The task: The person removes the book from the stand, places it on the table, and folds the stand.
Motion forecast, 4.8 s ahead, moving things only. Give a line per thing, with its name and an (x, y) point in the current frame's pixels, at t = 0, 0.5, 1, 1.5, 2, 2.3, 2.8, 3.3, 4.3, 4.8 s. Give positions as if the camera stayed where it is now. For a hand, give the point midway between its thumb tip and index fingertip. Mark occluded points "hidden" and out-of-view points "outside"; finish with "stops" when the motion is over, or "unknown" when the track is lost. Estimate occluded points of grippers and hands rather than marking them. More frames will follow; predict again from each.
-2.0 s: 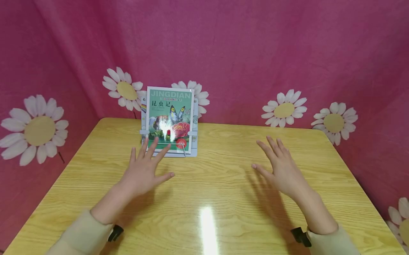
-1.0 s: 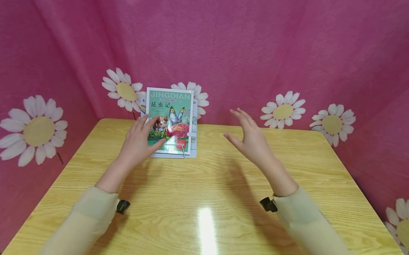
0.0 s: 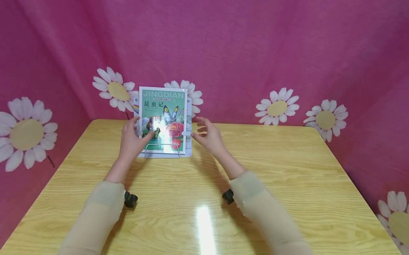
green book with butterfly cover: (163, 121) (163, 121) (163, 121) (163, 121) (163, 121) (163, 121) (163, 120) (163, 118) (162, 107) (161, 99)
left hand: (151, 124) (148, 120) (150, 119) (150, 119) (149, 119) (150, 119) (149, 119) (150, 116) (146, 109) (144, 101)
right hand: (197, 126) (189, 126) (188, 123) (188, 123) (189, 123) (190, 123) (189, 123) (190, 120) (190, 110) (190, 104)

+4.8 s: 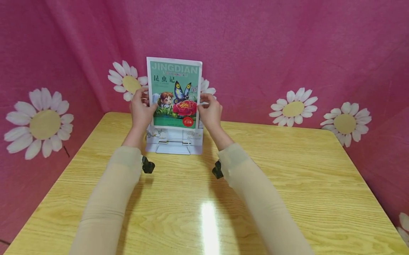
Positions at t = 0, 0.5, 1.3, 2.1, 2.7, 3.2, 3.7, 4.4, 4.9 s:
green book with butterfly cover: (174, 96) (177, 87) (186, 78) (214, 80) (230, 96) (246, 119) (254, 136) (260, 149) (264, 154)
left hand: (157, 97) (158, 89) (164, 83) (182, 87) (197, 101) (213, 121) (223, 136) (233, 145) (239, 149)
right hand: (203, 101) (207, 96) (218, 87) (244, 90) (263, 104) (278, 122) (284, 136) (286, 147) (289, 152)

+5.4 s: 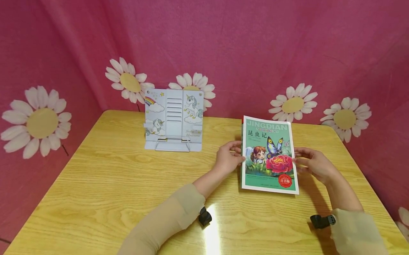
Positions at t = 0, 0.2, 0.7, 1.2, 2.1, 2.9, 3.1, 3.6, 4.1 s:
left hand: (245, 149) (246, 149) (249, 149) (251, 148) (249, 151) (251, 151) (252, 150) (236, 145) (209, 136)
right hand: (291, 153) (292, 152) (292, 152) (292, 149) (291, 150) (287, 137) (283, 134) (274, 127) (256, 125)

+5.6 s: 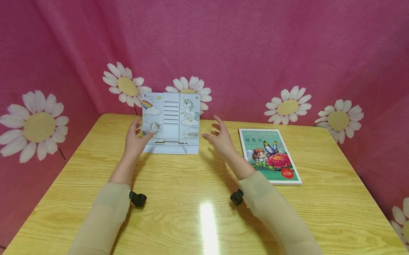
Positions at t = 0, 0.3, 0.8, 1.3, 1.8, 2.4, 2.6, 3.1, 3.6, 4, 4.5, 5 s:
pale blue unicorn book stand: (171, 124) (171, 124) (171, 123) (171, 124) (171, 124) (174, 126) (174, 127) (176, 129) (179, 131) (181, 133) (183, 135) (186, 137)
left hand: (151, 125) (151, 122) (153, 120) (152, 120) (153, 121) (155, 123) (155, 123) (156, 124) (158, 127) (158, 129) (160, 132) (162, 136)
right hand: (211, 124) (207, 124) (201, 123) (199, 124) (200, 124) (204, 123) (205, 124) (207, 125) (210, 126) (212, 127) (214, 128) (216, 128)

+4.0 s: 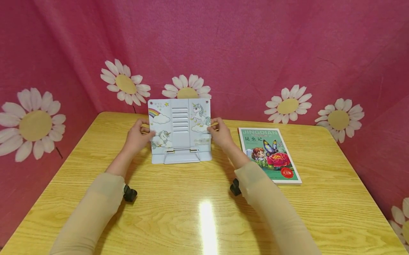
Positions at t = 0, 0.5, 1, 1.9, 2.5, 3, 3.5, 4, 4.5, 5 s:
pale blue unicorn book stand: (180, 132) (182, 134) (185, 136) (188, 138) (191, 139) (193, 139) (195, 140) stops
left hand: (157, 128) (159, 131) (161, 135) (166, 140) (169, 143) (173, 145) (176, 147) (179, 149) (178, 148) (173, 137)
right hand: (212, 126) (213, 127) (216, 127) (218, 126) (220, 125) (221, 124) (222, 124) (223, 123) (221, 123) (218, 131)

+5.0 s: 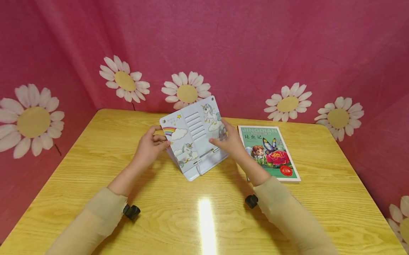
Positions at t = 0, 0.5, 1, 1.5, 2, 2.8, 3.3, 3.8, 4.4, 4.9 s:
left hand: (172, 135) (168, 125) (169, 125) (171, 127) (172, 127) (173, 129) (176, 130) (177, 132) stops
right hand: (218, 129) (210, 135) (208, 134) unknown

